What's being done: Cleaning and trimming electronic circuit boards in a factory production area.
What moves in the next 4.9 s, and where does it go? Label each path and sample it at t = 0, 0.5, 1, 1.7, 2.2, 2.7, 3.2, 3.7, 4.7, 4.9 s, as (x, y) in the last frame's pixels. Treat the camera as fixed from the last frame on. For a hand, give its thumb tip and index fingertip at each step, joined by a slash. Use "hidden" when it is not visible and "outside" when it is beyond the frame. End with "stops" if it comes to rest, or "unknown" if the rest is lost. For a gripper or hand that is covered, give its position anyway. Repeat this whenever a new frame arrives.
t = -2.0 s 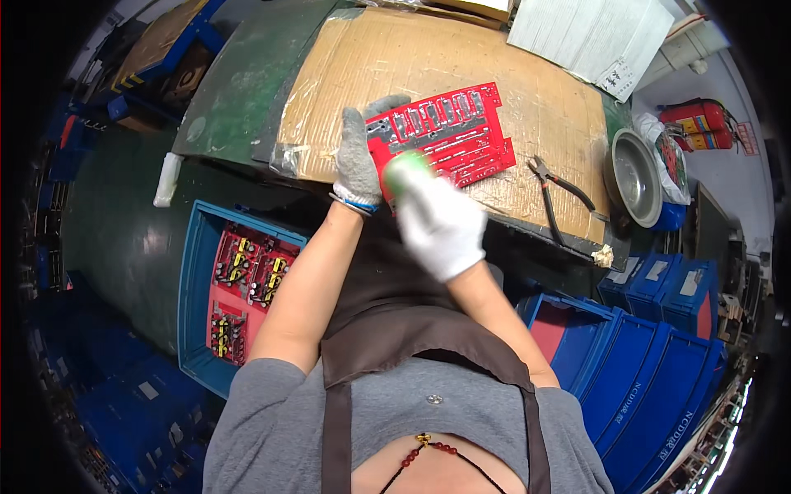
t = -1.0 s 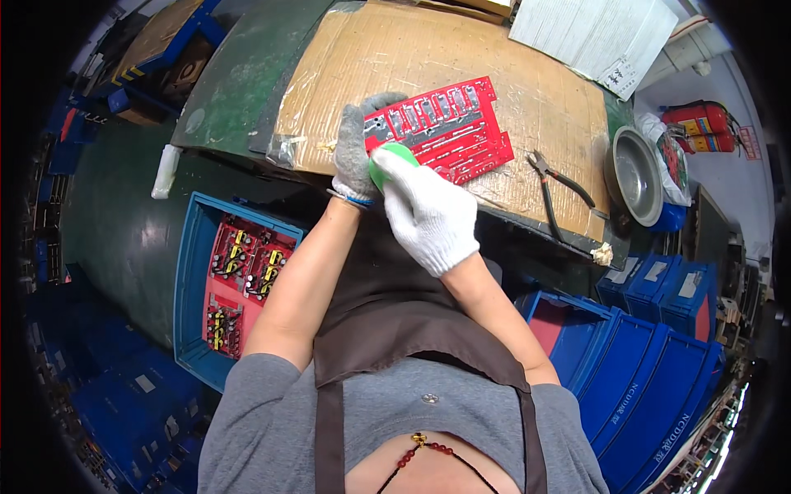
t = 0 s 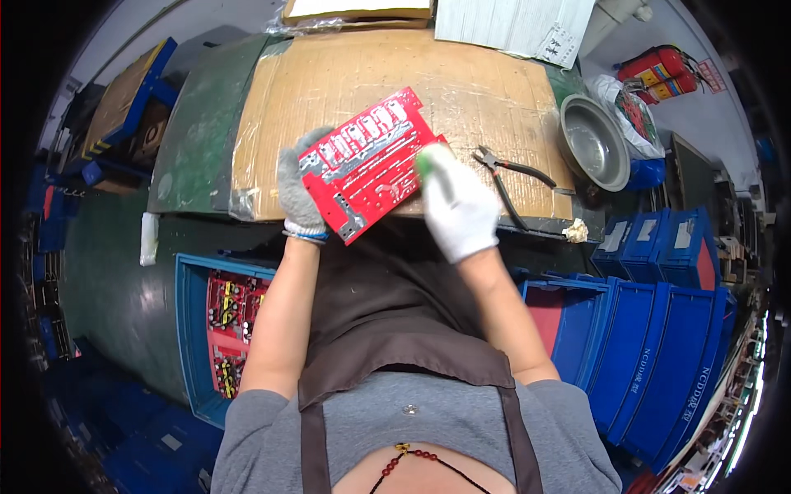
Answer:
red circuit board: (370, 163) (364, 164) (356, 166) (351, 171) (353, 163) (348, 176) (364, 162) (362, 167) stops
green scrub brush: (433, 170) (390, 160) (406, 174) (388, 158) (338, 193) (382, 93) (329, 179) (442, 102) (396, 142) (399, 100)
left hand: (275, 149)/(323, 131) (279, 154)/(326, 135) (271, 152)/(330, 131) (273, 151)/(332, 132) (275, 149)/(339, 129) (275, 150)/(339, 124) (256, 162)/(337, 120) (273, 148)/(329, 122) (271, 150)/(327, 127) (273, 140)/(329, 117)
right hand: (428, 175)/(426, 158) (387, 162)/(380, 138) (405, 167)/(402, 141) (376, 165)/(366, 142) (338, 206)/(322, 186) (363, 93)/(359, 74) (319, 201)/(304, 179) (433, 80)/(432, 64) (390, 150)/(388, 127) (392, 106)/(389, 87)

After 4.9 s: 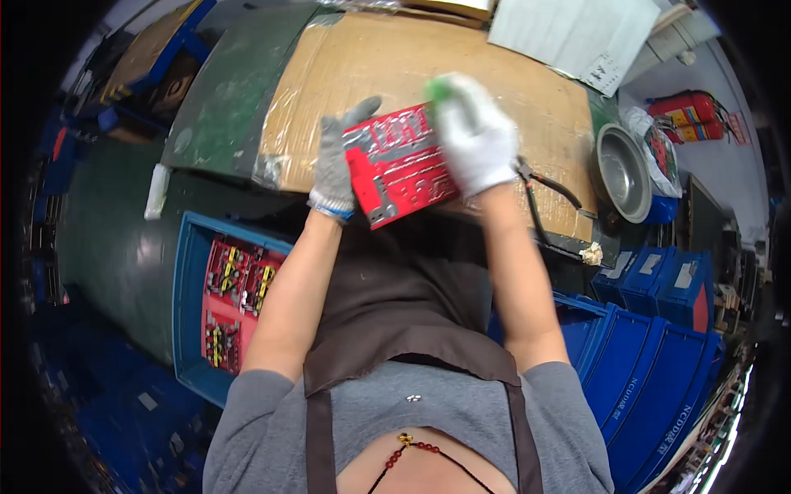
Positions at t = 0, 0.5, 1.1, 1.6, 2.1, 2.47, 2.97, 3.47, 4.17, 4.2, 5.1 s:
red circuit board: (405, 163) (393, 162) (232, 387) (258, 358) (258, 358) (241, 366) stops
green scrub brush: (445, 99) (515, 166) (439, 175) (460, 172) (547, 92) (494, 123) stops
blue crate with pink foam liner: (573, 331) (573, 331) (573, 331) (573, 331) (573, 331) (573, 331) (573, 331) (558, 387) (564, 386) (564, 386) (592, 479)
left hand: (313, 115)/(370, 102) (336, 114)/(377, 114) (195, 338)/(204, 348) (241, 325)/(237, 338) (253, 342)/(243, 352) (236, 287)/(225, 291) (393, 200)/(398, 174) (472, 267)/(491, 256) (521, 319)/(537, 293) (527, 319)/(544, 291) (552, 426)/(562, 407)
right hand: (441, 103)/(441, 84) (493, 175)/(498, 152) (422, 175)/(416, 143) (443, 176)/(443, 144) (527, 109)/(519, 73) (456, 148)/(464, 136) (491, 322)/(508, 314) (486, 365)/(487, 362) (476, 363)/(477, 361) (476, 364)/(476, 363) (424, 429)/(435, 428)

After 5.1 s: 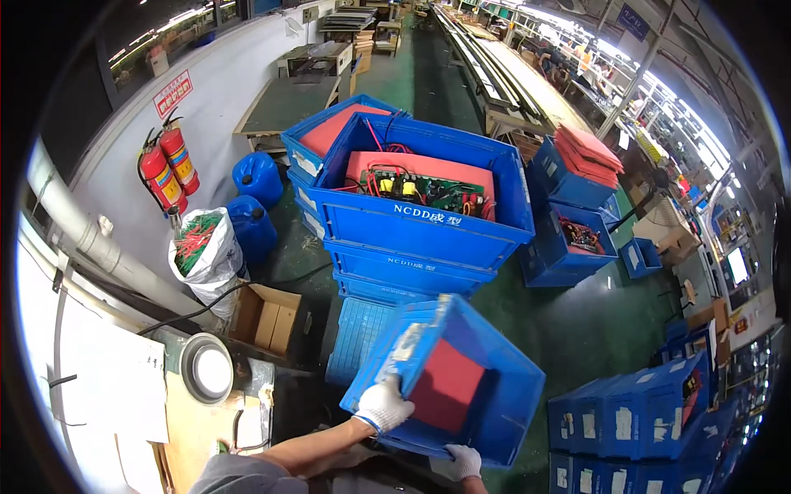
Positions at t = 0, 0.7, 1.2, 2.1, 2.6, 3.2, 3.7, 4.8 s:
blue crate with pink foam liner: (445, 380) (572, 239) (490, 161) hidden hidden hidden hidden hidden
left hand: (402, 403)/(390, 386) (405, 216)/(388, 202) (373, 102)/(387, 132) (542, 386)/(539, 383) (580, 419)/(573, 416) outside outside unknown
right hand: (439, 458)/(439, 448) (549, 412)/(578, 398) (442, 492)/(442, 489) outside outside outside outside unknown

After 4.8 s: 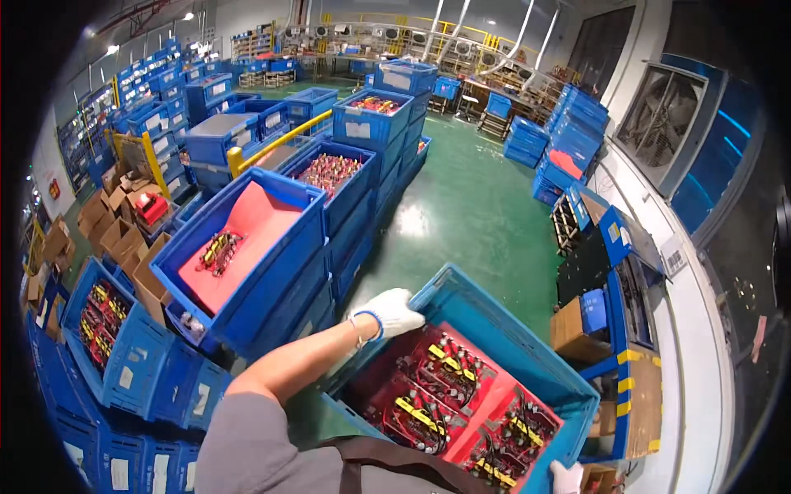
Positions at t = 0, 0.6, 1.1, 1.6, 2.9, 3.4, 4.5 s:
red circuit board: (418, 420) (449, 303) (466, 235) (462, 191) (469, 146) (476, 135) (446, 121)
teal crate of circuit boards: (463, 401) (484, 270) (491, 214) (479, 171) (479, 138) (485, 129) (444, 117)
left hand: (422, 319)/(409, 316) (420, 225)/(410, 226) (451, 174)/(446, 176) (442, 142)/(435, 145) (457, 117)/(453, 118) (469, 108)/(465, 109) (429, 115)/(425, 116)
right hand: (551, 470)/(555, 464) (565, 308)/(565, 304) (559, 254)/(565, 257) (535, 202)/(536, 202) (522, 158)/(522, 159) (523, 150)/(524, 151) (461, 115)/(460, 115)

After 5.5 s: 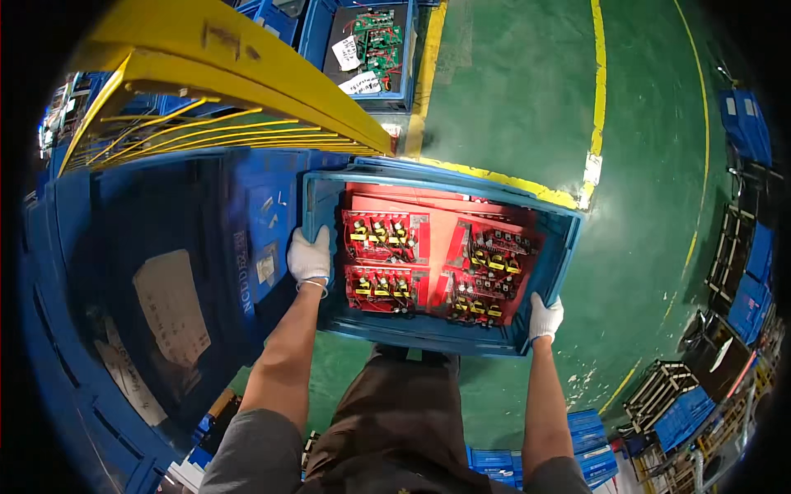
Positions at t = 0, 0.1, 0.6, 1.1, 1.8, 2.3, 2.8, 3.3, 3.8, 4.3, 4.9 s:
red circuit board: (386, 290) (385, 291) (384, 292) (388, 283) (385, 290) (393, 271) stops
teal crate of circuit boards: (439, 263) (440, 264) (437, 267) (444, 259) (439, 252) (466, 223) (466, 223) (466, 223) (466, 227) (452, 243) (435, 253)
left hand: (322, 229)/(306, 231) (322, 228)/(306, 233) (321, 232)/(306, 239) (324, 226)/(312, 228) (318, 220)/(302, 219) (372, 434)/(369, 431) (335, 465)/(341, 460) (355, 481)/(358, 483) (349, 469)/(356, 467) (337, 455)/(345, 454) (348, 447)/(355, 447)
right hand: (532, 294)/(536, 290) (532, 295)/(536, 290) (531, 299)/(535, 294) (533, 294)/(535, 289) (536, 288)/(539, 288) (518, 361)/(533, 349) (443, 432)/(457, 422) (422, 432)/(434, 422) (399, 302)/(403, 283) (389, 289)/(400, 275) (371, 288)/(380, 273)

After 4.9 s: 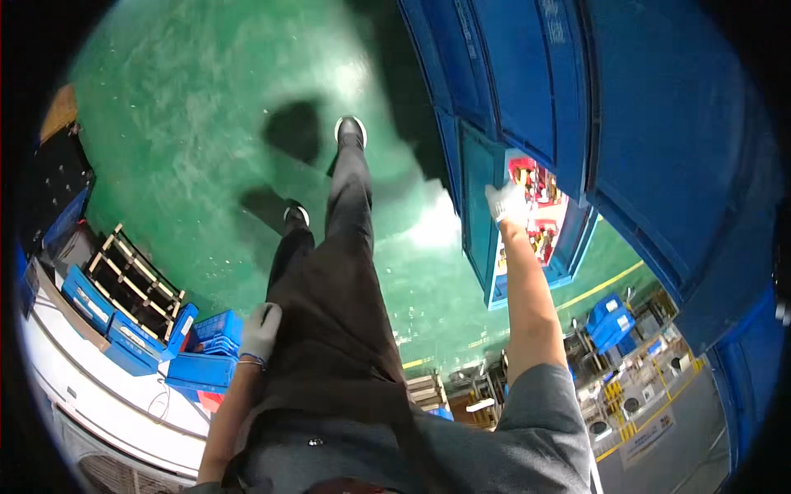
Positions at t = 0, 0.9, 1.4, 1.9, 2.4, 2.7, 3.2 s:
red circuit board: (532, 211) (532, 211) (513, 201) (506, 203) (506, 191) stops
teal crate of circuit boards: (525, 216) (549, 235) (533, 225) (528, 226) (527, 212) stops
left hand: (273, 312)/(272, 311) (449, 280)/(435, 279) (450, 192)/(442, 196) (448, 199)/(439, 203) (458, 204)/(450, 212) (437, 251)/(423, 238) (162, 283)/(168, 278)
right hand: (488, 187)/(500, 186) (500, 299)/(506, 302) (506, 265)/(506, 263) (519, 266)/(518, 263) (523, 263)/(520, 265) (481, 283)/(486, 290) (432, 226)/(437, 231)

